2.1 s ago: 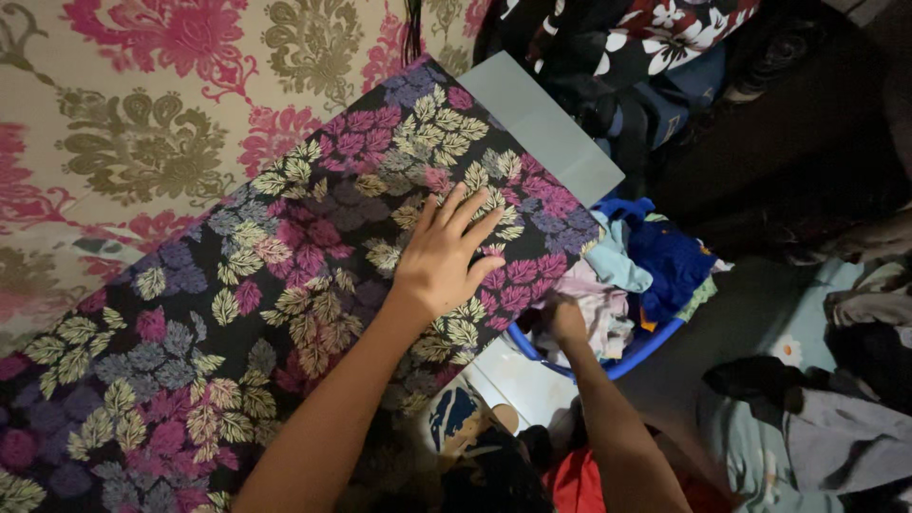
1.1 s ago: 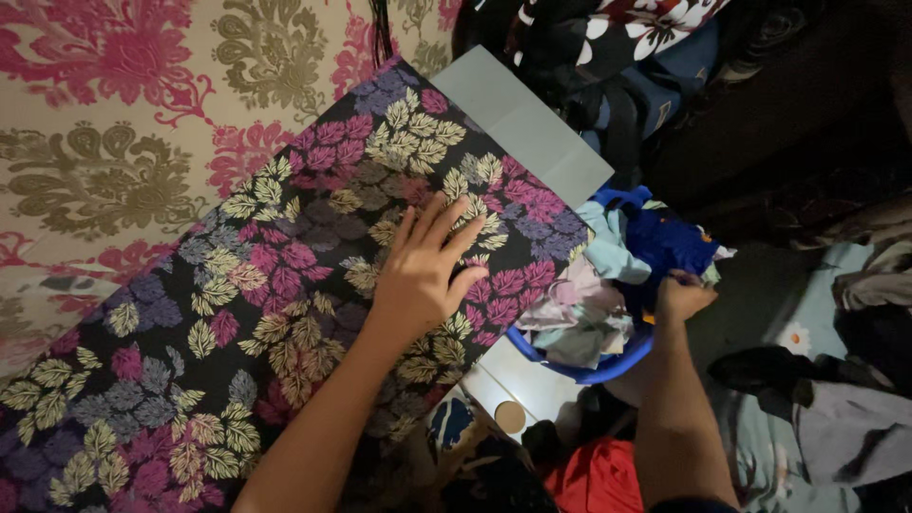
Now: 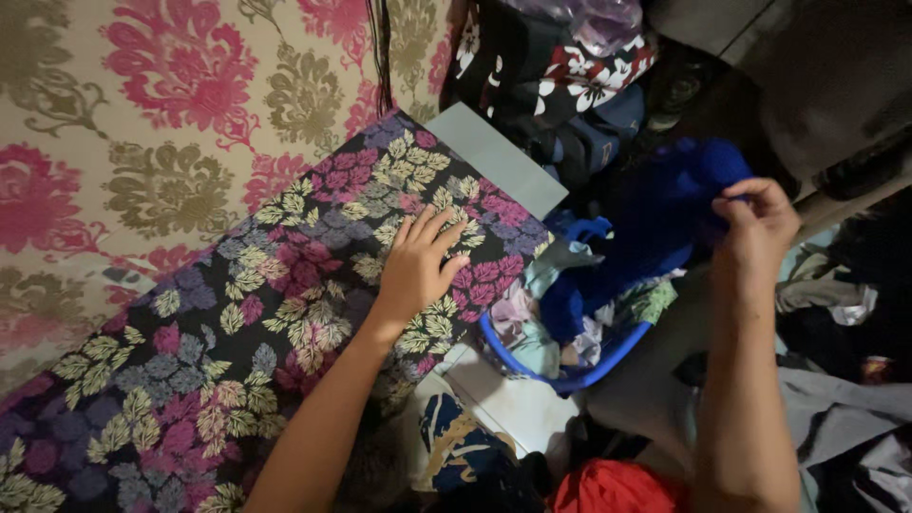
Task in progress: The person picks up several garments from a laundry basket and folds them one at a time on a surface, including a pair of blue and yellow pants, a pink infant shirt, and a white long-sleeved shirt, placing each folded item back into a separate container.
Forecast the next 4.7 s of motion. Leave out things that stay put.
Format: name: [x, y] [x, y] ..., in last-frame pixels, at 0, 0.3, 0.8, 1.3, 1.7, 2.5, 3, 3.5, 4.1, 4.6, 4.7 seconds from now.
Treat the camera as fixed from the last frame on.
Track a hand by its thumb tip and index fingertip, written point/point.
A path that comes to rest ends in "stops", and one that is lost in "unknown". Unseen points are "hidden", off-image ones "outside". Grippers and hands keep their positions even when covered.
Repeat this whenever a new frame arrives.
blue pants with yellow stripe: [648, 221] [620, 269] [606, 221] [347, 63] [240, 389] [182, 412] [101, 509] [115, 505] [193, 305] [175, 176] [221, 262]
left hand: [467, 259]/[463, 219] [586, 282]/[563, 216] [621, 172]/[615, 151] outside outside [137, 489]/[129, 460] outside outside outside outside outside
right hand: [723, 203]/[732, 193] [677, 196]/[688, 184] [569, 275]/[587, 255] [633, 120]/[630, 104] [402, 272]/[389, 214] [303, 281]/[262, 272] [261, 370]/[239, 363] [168, 468]/[134, 446] [158, 13]/outside outside outside

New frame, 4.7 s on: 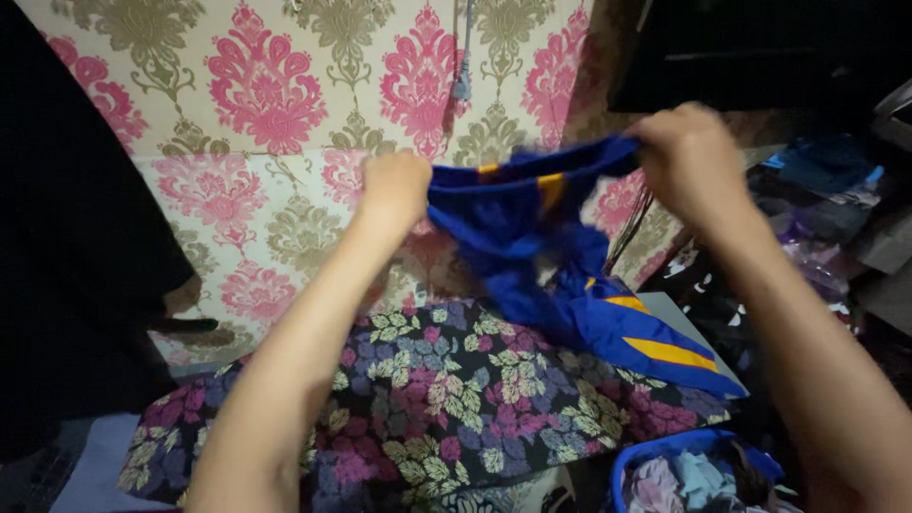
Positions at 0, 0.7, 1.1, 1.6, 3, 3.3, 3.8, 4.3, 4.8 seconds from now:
blue pants with yellow stripe: [549, 264] [518, 262] [502, 279] [519, 313] [403, 300] [387, 317] [415, 285] [483, 275] [371, 327]
left hand: [428, 198]/[419, 176] [412, 184]/[411, 195] [364, 241]/[356, 215] [424, 266]/[418, 250] [143, 145]/[135, 137] [117, 149]/[114, 154] [114, 181]/[114, 183] [209, 218]/[212, 204] [69, 384]/[72, 361]
right hand: [645, 147]/[637, 140] [638, 142]/[631, 135] [576, 137]/[558, 127] [599, 203]/[591, 203] [508, 267]/[503, 256] [479, 302]/[474, 277] [541, 246]/[537, 242] [617, 185]/[613, 175] [500, 365]/[496, 347]

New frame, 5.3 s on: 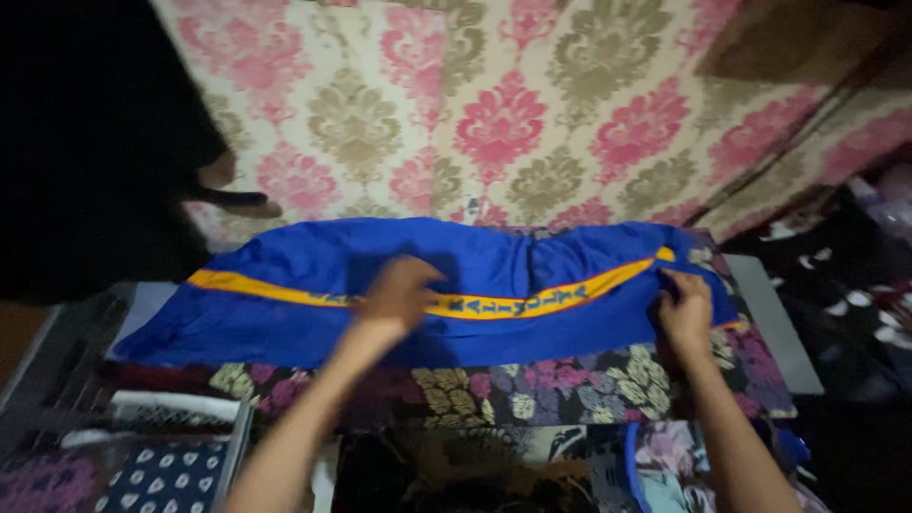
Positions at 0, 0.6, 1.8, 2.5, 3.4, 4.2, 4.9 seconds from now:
blue pants with yellow stripe: [449, 292] [444, 301] [449, 295] [461, 306] [480, 314] [447, 297] [430, 308]
left hand: [432, 299]/[428, 278] [576, 285]/[574, 281] [624, 261]/[628, 250] [582, 219]/[605, 215] [611, 195]/[621, 172] [659, 201]/[640, 207] [489, 245]/[493, 252]
right hand: [662, 289]/[660, 269] [640, 262]/[604, 271] [671, 322]/[679, 292] [682, 326]/[698, 307] [763, 297]/[768, 264] [736, 232]/[734, 202] [709, 316]/[725, 312]

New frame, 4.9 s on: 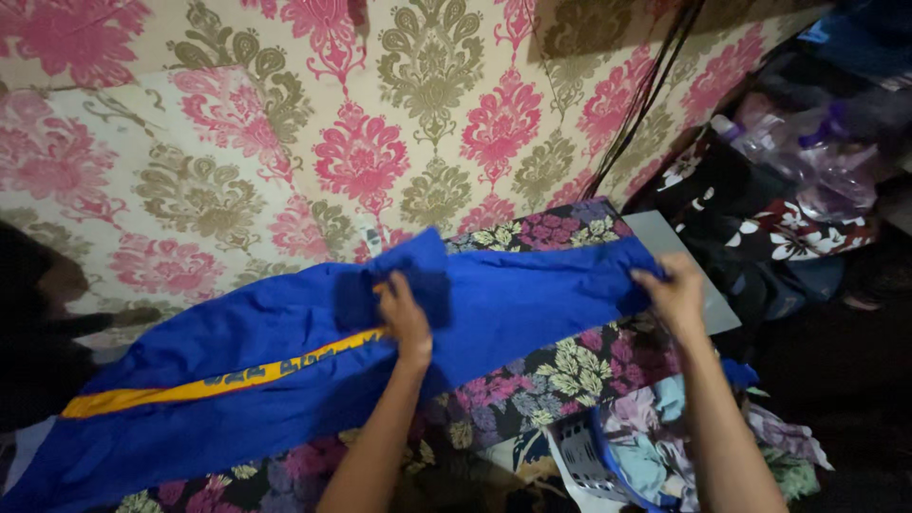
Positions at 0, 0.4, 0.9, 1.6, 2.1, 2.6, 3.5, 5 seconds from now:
blue pants with yellow stripe: [356, 349] [354, 353] [339, 344] [368, 354] [355, 348] [366, 348] [361, 349] [380, 336]
left hand: [397, 269]/[408, 273] [404, 294]/[407, 285] outside [404, 182]/[395, 198] [517, 241]/[539, 228] [549, 299]/[559, 283] [540, 262]/[548, 233] [478, 148]/[506, 112]
right hand: [635, 277]/[648, 270] [635, 326]/[656, 314] [731, 208]/[738, 215] [624, 326]/[609, 296] [617, 335]/[622, 288] [617, 318]/[619, 308] [630, 308]/[650, 299] [591, 183]/[578, 153]

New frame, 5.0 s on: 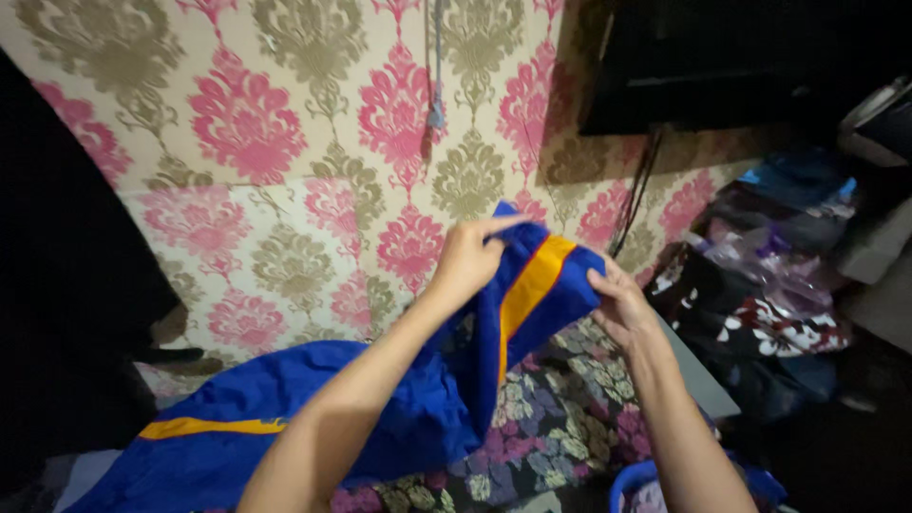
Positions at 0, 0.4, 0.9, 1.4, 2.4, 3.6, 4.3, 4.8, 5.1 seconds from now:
blue pants with yellow stripe: [413, 392] [401, 339] [442, 294] [469, 297] [443, 312] [480, 409] [453, 401] [450, 412] [444, 405]
left hand: [501, 241]/[522, 218] [556, 132]/[572, 121] [613, 97]/[634, 86] [646, 71]/[674, 52] [470, 197]/[460, 191] [257, 471]/[239, 446] [132, 410]/[117, 373] [174, 458]/[180, 419] [480, 451]/[475, 430]
right hand: [587, 273]/[576, 253] [570, 186]/[554, 166] [622, 120]/[628, 47] [637, 97]/[632, 97] [678, 68]/[677, 73] [648, 233]/[645, 236] [718, 251]/[714, 254] [745, 289]/[742, 298] [769, 293]/[749, 285]

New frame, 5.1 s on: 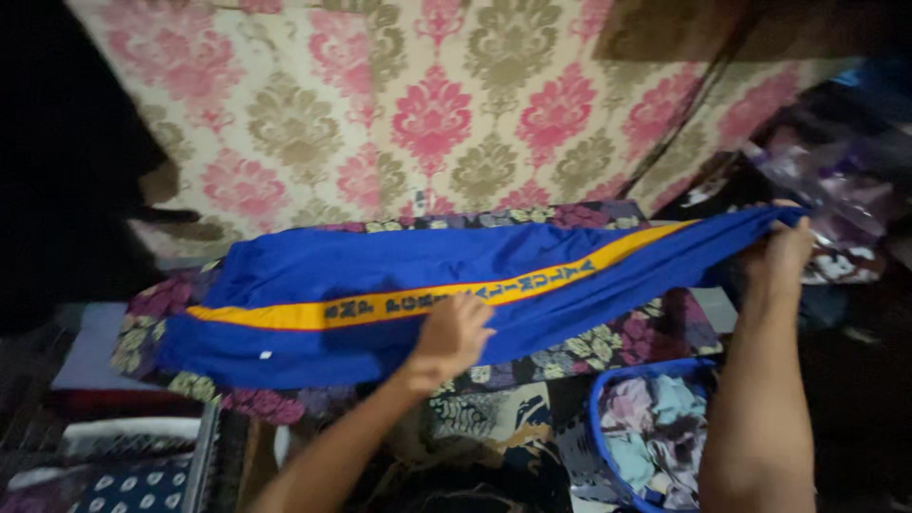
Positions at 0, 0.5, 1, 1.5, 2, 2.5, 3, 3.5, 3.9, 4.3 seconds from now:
blue pants with yellow stripe: [456, 292] [457, 299] [462, 312] [465, 313] [478, 307] [568, 225] [626, 245] [590, 189] [662, 139] [728, 178]
left hand: [492, 333]/[489, 314] [494, 285]/[500, 282] [541, 338]/[540, 321] [544, 330]/[545, 320] [519, 351]/[531, 328] [480, 127]/[507, 90] [597, 89]/[610, 87] outside/[536, 13] outside/[546, 30] [617, 36]/[633, 26]
right hand: [801, 213]/[783, 203] [761, 255]/[773, 233] [786, 257]/[780, 248] [781, 259]/[780, 253] [814, 248]/[815, 243] [876, 197]/[873, 183] [839, 124]/[793, 99] [818, 33]/[782, 38] outside outside

